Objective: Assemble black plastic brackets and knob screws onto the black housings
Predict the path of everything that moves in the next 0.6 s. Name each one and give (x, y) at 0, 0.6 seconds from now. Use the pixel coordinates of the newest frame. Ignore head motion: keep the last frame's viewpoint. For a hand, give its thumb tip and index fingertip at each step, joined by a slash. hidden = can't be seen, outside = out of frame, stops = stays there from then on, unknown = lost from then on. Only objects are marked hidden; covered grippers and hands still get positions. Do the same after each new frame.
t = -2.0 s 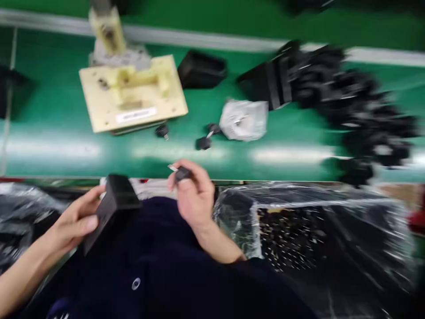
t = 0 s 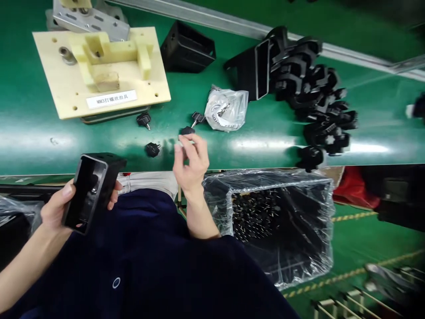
left hand: (71, 184)/(110, 173) (79, 177)/(107, 167)
right hand: (178, 144)/(173, 135) (201, 137)/(190, 127)

